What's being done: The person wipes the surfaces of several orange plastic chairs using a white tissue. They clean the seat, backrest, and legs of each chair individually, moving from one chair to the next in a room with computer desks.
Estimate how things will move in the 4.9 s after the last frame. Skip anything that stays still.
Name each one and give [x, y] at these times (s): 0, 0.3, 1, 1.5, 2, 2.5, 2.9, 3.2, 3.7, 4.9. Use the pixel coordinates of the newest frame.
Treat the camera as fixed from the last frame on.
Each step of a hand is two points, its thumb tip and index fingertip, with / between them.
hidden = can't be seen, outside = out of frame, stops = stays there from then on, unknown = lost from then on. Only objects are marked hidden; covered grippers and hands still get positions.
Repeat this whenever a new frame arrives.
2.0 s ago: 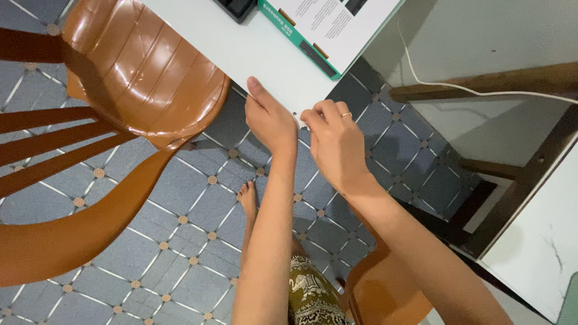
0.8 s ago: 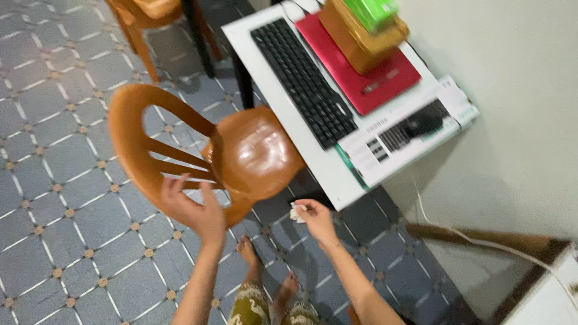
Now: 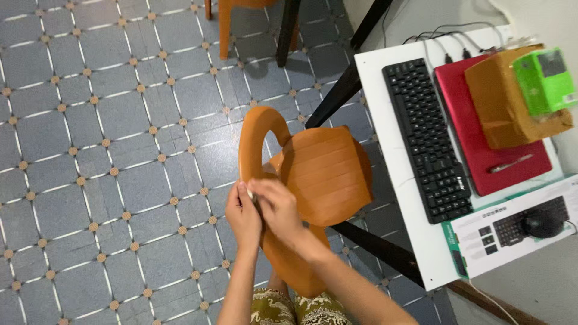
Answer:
crumpled white tissue: [250, 192] [253, 118] [260, 144] [257, 129] [263, 130] [274, 137] [286, 147] [289, 149] [286, 149] [271, 207]
orange plastic chair: [294, 185] [299, 186] [294, 190] [283, 190] [281, 194] [286, 191] [284, 190] [286, 184] [289, 187] [281, 191]
left hand: [242, 185]/[249, 183] [245, 181]/[248, 179] [251, 131]/[247, 128] [257, 126]/[244, 120] [258, 128]/[243, 125] [266, 125]/[251, 109] [269, 134]/[266, 110] [271, 130]/[270, 111] [275, 121]/[268, 107] [246, 194]/[247, 183]
right hand: [262, 195]/[254, 185] [261, 121]/[254, 114] [262, 146]/[260, 137] [265, 137]/[266, 126] [268, 140]/[267, 132] [277, 141]/[279, 135] [285, 146]/[286, 142] [289, 146]/[290, 144] [287, 150]/[287, 144] [281, 214]/[272, 207]

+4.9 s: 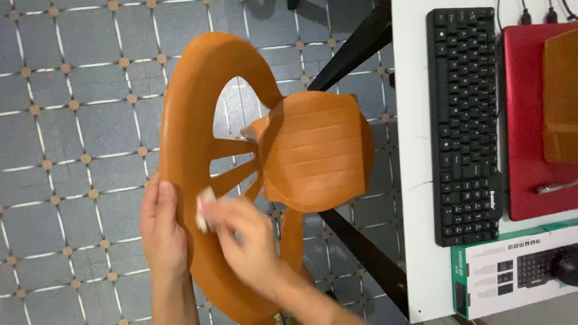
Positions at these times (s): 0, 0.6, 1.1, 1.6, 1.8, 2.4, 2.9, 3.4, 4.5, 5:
crumpled white tissue: [205, 209] [262, 276] [229, 270] [211, 242] [202, 251] [160, 297] [160, 300] [235, 210] [210, 162] [190, 176]
orange plastic chair: [257, 162] [259, 157] [207, 165] [208, 161] [212, 161] [212, 160] [213, 159] [208, 163] [219, 158] [215, 163]
left hand: [164, 184]/[176, 164] [216, 240]/[206, 236] [78, 253]/[69, 245] [76, 308]/[108, 293] [119, 320]/[146, 303] [134, 303]/[158, 299] [132, 308]/[159, 305] outside/[143, 315] [102, 196]/[21, 179] [99, 193]/[30, 175]
right hand: [221, 219]/[205, 211] [267, 283]/[261, 275] [232, 275]/[228, 262] [215, 242]/[215, 231] [203, 250]/[202, 239] [172, 307]/[166, 297] [173, 307]/[165, 301] [234, 208]/[229, 208] [211, 162]/[208, 158] [190, 173]/[187, 168]

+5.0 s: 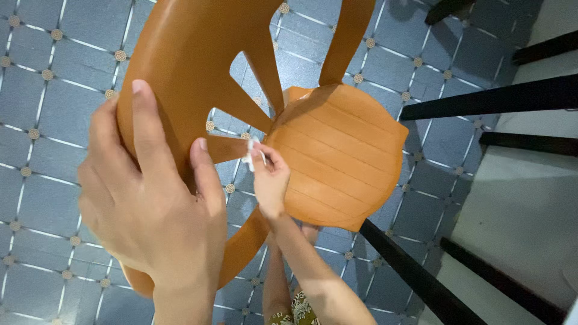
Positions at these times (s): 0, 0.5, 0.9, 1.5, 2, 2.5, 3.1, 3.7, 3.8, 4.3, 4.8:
crumpled white tissue: [253, 153] [259, 115] [244, 108] [263, 112] [287, 87] [280, 97] [288, 101] [309, 137] [330, 117] [338, 94] [380, 94]
orange plastic chair: [262, 140] [264, 141] [263, 136] [260, 132] [288, 142] [281, 134] stops
left hand: [193, 154]/[140, 104] [189, 156]/[137, 108] [180, 157]/[129, 107] [181, 138]/[126, 90] [246, 87]/[246, 37] [297, 143]/[290, 100] [271, 162]/[267, 148] [319, 167]/[307, 147] [322, 169]/[311, 149] [330, 174]/[315, 153] [334, 181]/[317, 160]
right hand: [255, 150]/[254, 143] [262, 103]/[262, 94] [243, 112]/[243, 102] [263, 109]/[264, 103] [288, 79]/[289, 71] [277, 108]/[281, 99] [287, 108]/[289, 101] [317, 148]/[312, 139] [338, 131]/[335, 122] [340, 109]/[336, 101] [377, 104]/[374, 104]

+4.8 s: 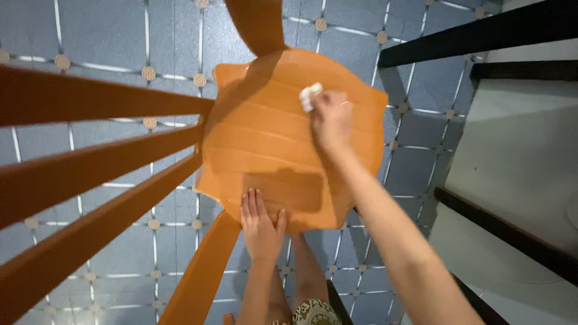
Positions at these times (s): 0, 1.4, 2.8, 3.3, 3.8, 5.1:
crumpled white tissue: [311, 97] [197, 159] [308, 174] [176, 248] [85, 204] [62, 166]
orange plastic chair: [226, 140] [226, 140] [226, 140] [226, 140] [267, 134] [309, 100]
left hand: [282, 210]/[256, 191] [247, 260]/[251, 257] [224, 227]/[205, 214] outside outside [36, 144]/outside
right hand: [310, 109]/[306, 111] [213, 171]/[208, 164] [315, 185]/[308, 178] [181, 251]/[181, 237] [88, 206]/[91, 184] [75, 200]/[100, 151]

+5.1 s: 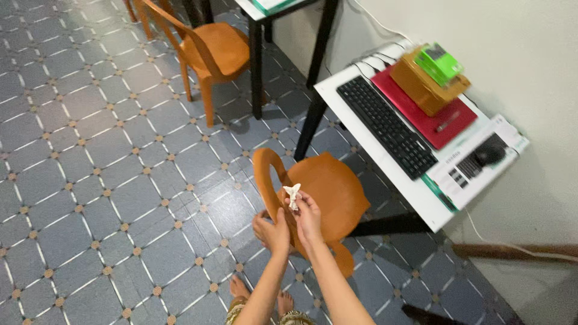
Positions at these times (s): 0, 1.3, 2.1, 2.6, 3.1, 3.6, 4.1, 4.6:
crumpled white tissue: [293, 196] [273, 110] [295, 179] [233, 174] [206, 146] [216, 133] [206, 168] [192, 166]
orange plastic chair: [206, 52] [206, 52] [292, 127] [250, 147] [240, 138] [241, 139] [238, 142] [235, 147]
left hand: [279, 209]/[262, 209] [241, 124]/[233, 128] [251, 187]/[248, 188] [207, 204]/[205, 207] [209, 192]/[202, 194] stops
right hand: [298, 197]/[295, 192] [279, 110]/[275, 108] [300, 179]/[296, 175] [241, 176]/[237, 173] [213, 150]/[210, 151] [222, 143]/[216, 137] [216, 173]/[213, 177] [211, 169]/[206, 171]

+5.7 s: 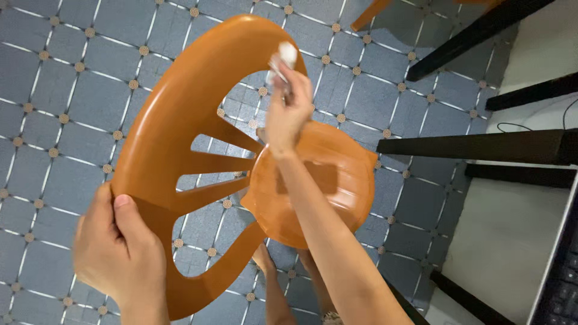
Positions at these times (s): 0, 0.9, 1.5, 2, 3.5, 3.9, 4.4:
crumpled white tissue: [284, 60] [331, 97] [323, 107] [308, 107] [304, 97] [302, 123] [270, 145]
orange plastic chair: [253, 172] [306, 141] [290, 148] [297, 139] [345, 146] [350, 148] [341, 174]
left hand: [122, 196]/[125, 185] [317, 64]/[319, 7] [301, 77]/[306, 89] [306, 66]/[308, 77] [279, 125]/[268, 99] [275, 109]/[273, 86] [276, 85]/[272, 74]
right hand: [280, 78]/[282, 66] [329, 96]/[331, 93] [320, 109]/[325, 106] [308, 108]/[310, 101] [300, 113]/[301, 101] [301, 125]/[300, 120] [270, 157]/[269, 147]

